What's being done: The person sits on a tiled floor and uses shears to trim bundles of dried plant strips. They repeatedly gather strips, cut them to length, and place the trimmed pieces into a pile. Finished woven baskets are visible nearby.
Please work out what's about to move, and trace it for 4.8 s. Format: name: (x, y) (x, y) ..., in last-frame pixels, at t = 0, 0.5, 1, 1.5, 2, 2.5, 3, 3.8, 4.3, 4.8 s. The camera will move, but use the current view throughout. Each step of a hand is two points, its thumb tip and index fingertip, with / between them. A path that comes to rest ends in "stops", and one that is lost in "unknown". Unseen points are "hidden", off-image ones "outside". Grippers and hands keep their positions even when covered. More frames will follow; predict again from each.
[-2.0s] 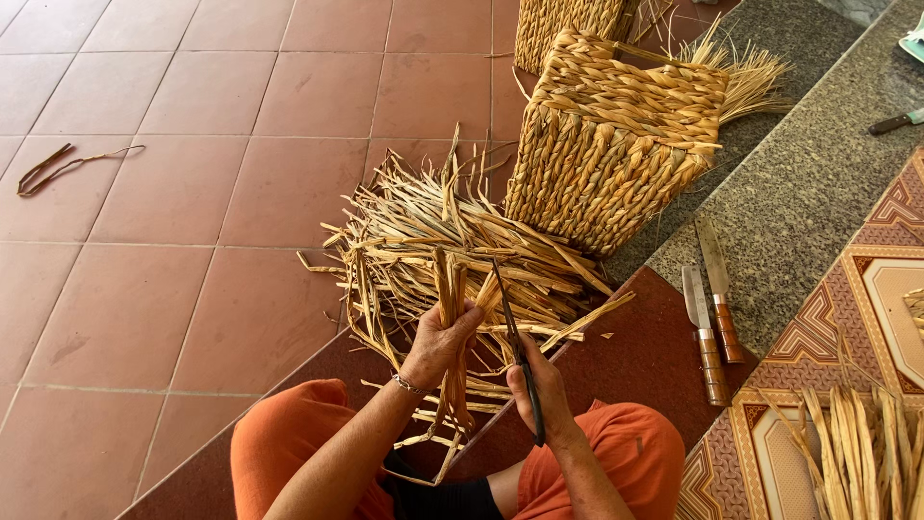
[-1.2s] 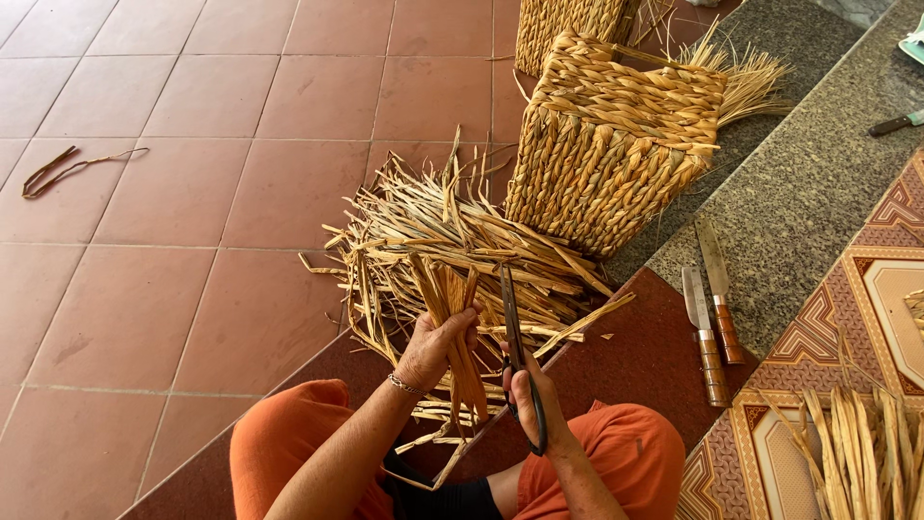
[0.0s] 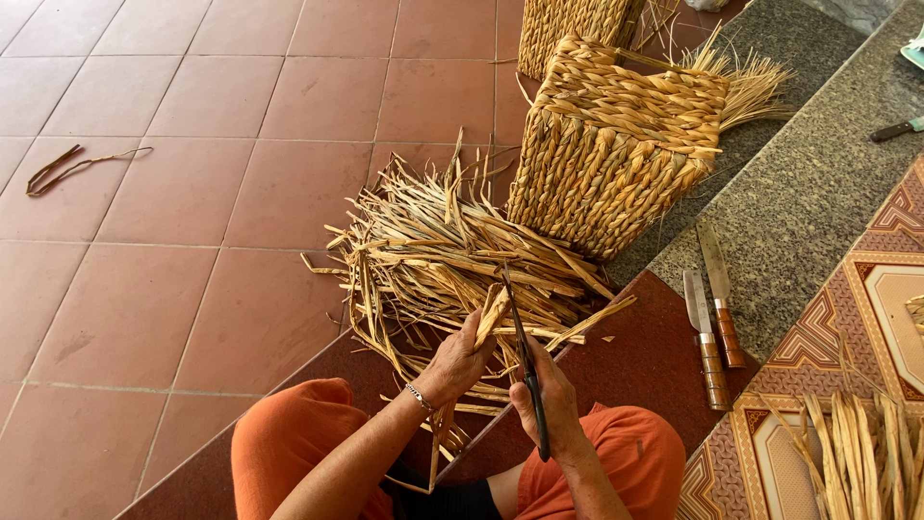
black-handled metal shears: (527, 367) (532, 360) (517, 374) (537, 364) (682, 373) (654, 364) (579, 349) (609, 354) (643, 360) (577, 350)
bundle of dried plant strips: (469, 352) (468, 352) (467, 348) (466, 345) (502, 340) (555, 321) (526, 326) (511, 332) (512, 335) (520, 321)
left hand: (492, 341)/(484, 310) (496, 339)/(491, 307) (490, 329)/(482, 303) (484, 331)/(479, 316) (533, 333)/(518, 338) (596, 308)/(584, 309) (558, 310)/(555, 321) (537, 323)/(537, 330) (535, 334)/(536, 323) (554, 306)/(551, 313)
right hand: (513, 383)/(524, 334) (529, 367)/(518, 350) (502, 385)/(517, 339) (535, 374)/(517, 354) (712, 381)/(666, 354) (680, 368)/(641, 349) (584, 347)/(562, 336) (624, 351)/(588, 345) (671, 362)/(626, 348) (579, 351)/(569, 335)

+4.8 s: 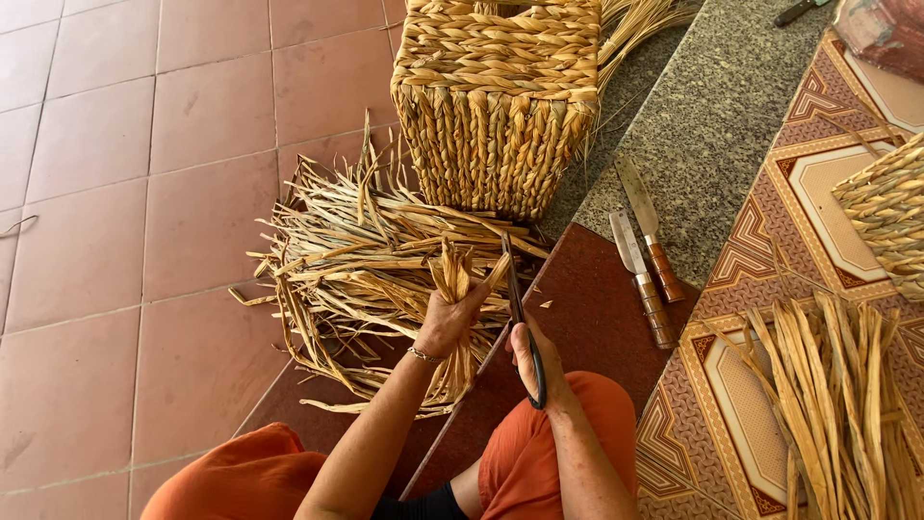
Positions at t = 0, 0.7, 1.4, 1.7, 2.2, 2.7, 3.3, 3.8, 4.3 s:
black-handled metal shears: (521, 324) (565, 317) (567, 320) (565, 320) (523, 323) (522, 322) (519, 324) (525, 326) (577, 321)
bundle of dried plant strips: (456, 309) (418, 317) (443, 296) (453, 290) (465, 306) (471, 316) (464, 312) (463, 322) (452, 306)
left hand: (487, 286)/(487, 292) (441, 290)/(442, 299) (463, 282)/(466, 260) (478, 277)/(478, 263) (493, 285)/(490, 287) (501, 297)/(502, 302) (489, 289)/(488, 303) (491, 300)/(487, 313) (471, 290)/(469, 285)
right hand: (521, 326)/(512, 308) (581, 315)/(545, 314) (589, 318)/(548, 313) (584, 317)/(547, 313) (520, 326)/(514, 309) (521, 326)/(517, 319) (518, 330)/(509, 314) (529, 329)/(510, 328) (602, 319)/(559, 311)

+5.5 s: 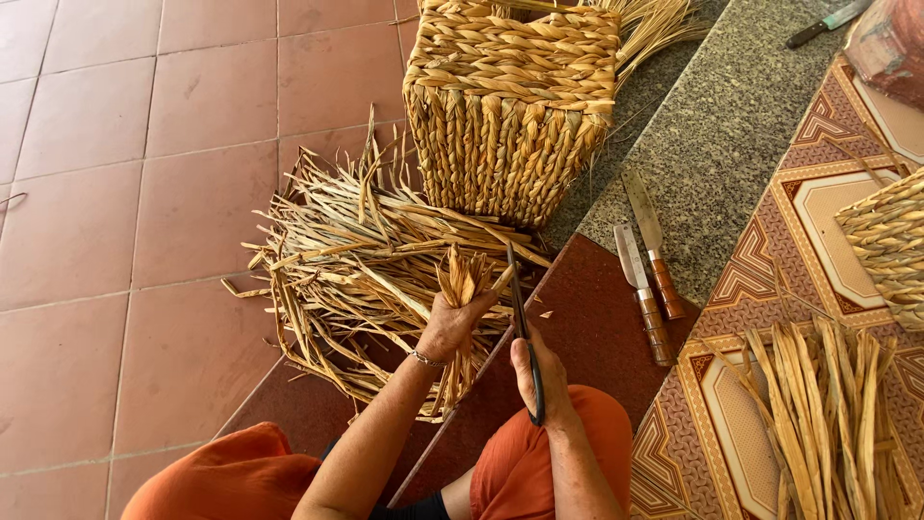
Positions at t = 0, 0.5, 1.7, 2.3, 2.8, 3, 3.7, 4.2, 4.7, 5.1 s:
black-handled metal shears: (524, 335) (547, 334) (558, 337) (533, 326) (520, 334) (518, 335) (567, 327) (576, 327) (570, 331) (564, 330)
bundle of dried plant strips: (461, 312) (455, 321) (481, 283) (446, 328) (455, 320) (455, 324) (372, 333) (164, 401) (362, 404) (371, 397)
left hand: (493, 296)/(492, 293) (487, 303)/(489, 285) (516, 265)/(509, 273) (475, 312)/(477, 313) (487, 297)/(484, 310) (488, 304)/(487, 318) (410, 317)/(401, 292) (247, 358)/(250, 354) (432, 394)/(439, 387) (427, 381)/(430, 376)
right hand: (520, 337)/(519, 317) (553, 333)/(525, 329) (569, 334)/(543, 325) (530, 332)/(519, 316) (519, 341)/(516, 314) (517, 342)/(516, 315) (590, 314)/(550, 315) (601, 316)/(561, 315) (591, 321)/(555, 317) (582, 323)/(549, 320)

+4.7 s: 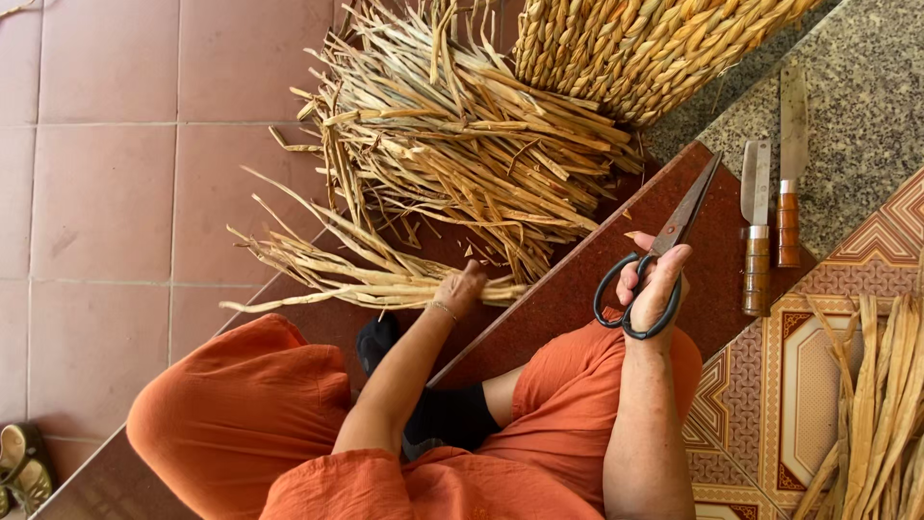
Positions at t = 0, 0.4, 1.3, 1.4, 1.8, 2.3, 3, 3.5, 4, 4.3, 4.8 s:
black-handled metal shears: (654, 256) (649, 253) (561, 263) (558, 262) (548, 265) (547, 260) (687, 268) (600, 245) (590, 249) (597, 247) (683, 267)
bundle of dried plant strips: (404, 283) (414, 277) (467, 224) (467, 225) (473, 225) (483, 231) (534, 235) (513, 208) (517, 218) (515, 222) (527, 212)
left hand: (474, 287)/(482, 281) (472, 273)/(475, 269) (503, 221)/(498, 213) (502, 222)/(499, 213) (515, 205)/(513, 195) (523, 211)/(519, 209) (585, 226)/(564, 221) (549, 187)/(550, 179) (557, 203)/(555, 200) (552, 203)/(552, 205) (572, 193)/(557, 183)
right hand: (689, 250)/(636, 237) (678, 251)/(630, 239) (540, 267)/(568, 226) (540, 264)/(566, 226) (534, 263)/(549, 236) (546, 259)/(539, 247) (713, 277)/(669, 242) (594, 244)/(587, 228) (579, 247)/(577, 230) (593, 246)/(569, 242) (707, 278)/(661, 245)

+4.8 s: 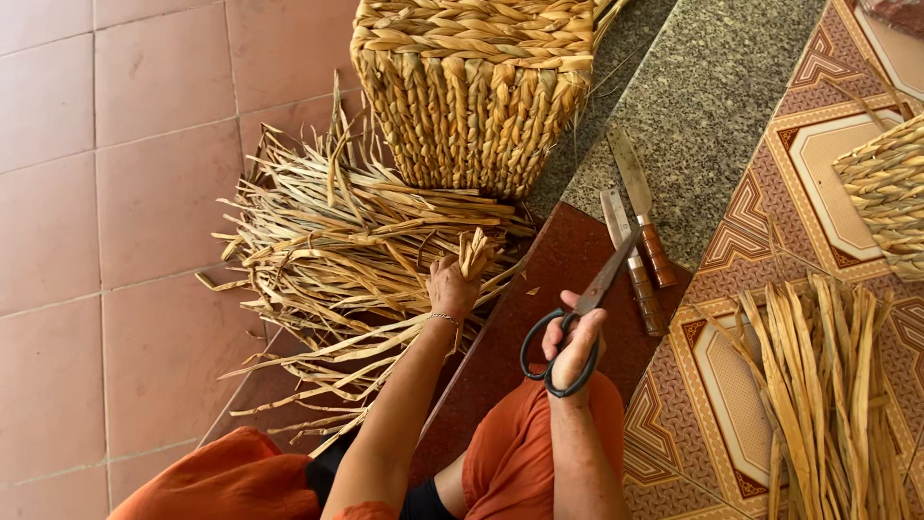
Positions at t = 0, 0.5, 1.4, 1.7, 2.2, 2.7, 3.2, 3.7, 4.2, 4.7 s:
black-handled metal shears: (579, 312) (518, 310) (548, 283) (585, 291) (570, 355) stops
bundle of dried plant strips: (450, 292) (444, 289) (285, 283) outside (182, 317) (235, 375) (286, 340) (317, 325) (320, 343) (348, 322)
left hand: (484, 265)/(470, 259) (473, 270)/(470, 263) (336, 258)/(325, 227) outside (204, 269)/(172, 219) (96, 322)/(127, 319) (51, 380)/(69, 371) (90, 376)/(110, 375) (87, 383)/(109, 385) (82, 406)/(78, 455)
right hand: (605, 315)/(565, 294) (518, 309)/(505, 305) (531, 276)/(562, 266) (575, 293)/(601, 258) (476, 303)/(495, 230) (332, 433)/(313, 403) (382, 289)/(383, 277) (413, 259)/(397, 260) (407, 298)/(417, 286) (396, 289)/(376, 285)

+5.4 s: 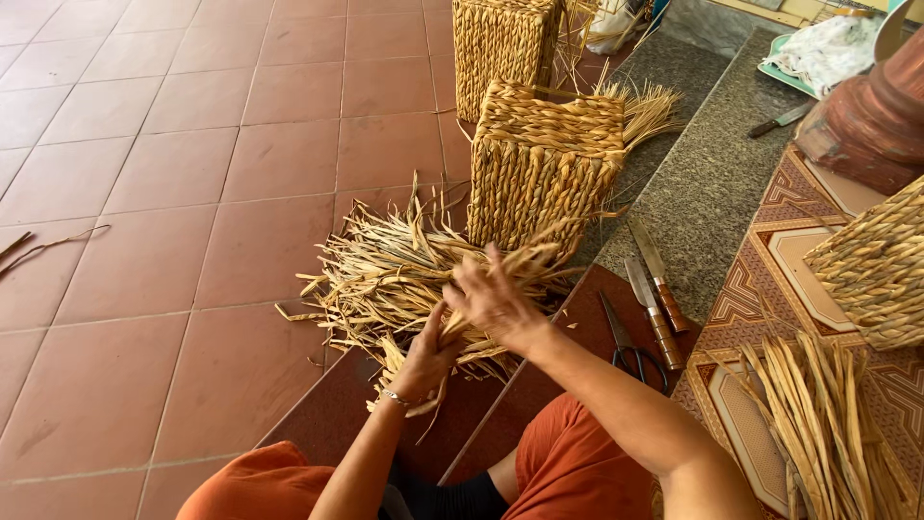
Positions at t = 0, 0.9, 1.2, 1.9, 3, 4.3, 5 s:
black-handled metal shears: (624, 344) (625, 344) (623, 320) (497, 328) (488, 333) (484, 345) (481, 350)
bundle of dried plant strips: (469, 321) (382, 299) (353, 302) (343, 326) (348, 338) (371, 350) (382, 346)
left hand: (463, 342)/(450, 300) (383, 312)/(389, 334) (354, 319)/(358, 343) (343, 339)/(349, 351) (347, 350)/(358, 370) (376, 359)/(383, 369) (379, 356)/(385, 351)
right hand: (461, 285)/(443, 285) (622, 366)/(639, 342) (617, 325)/(617, 306) (500, 344)/(488, 317) (496, 350)/(477, 335) (483, 361)/(475, 337) (471, 382)/(491, 322)

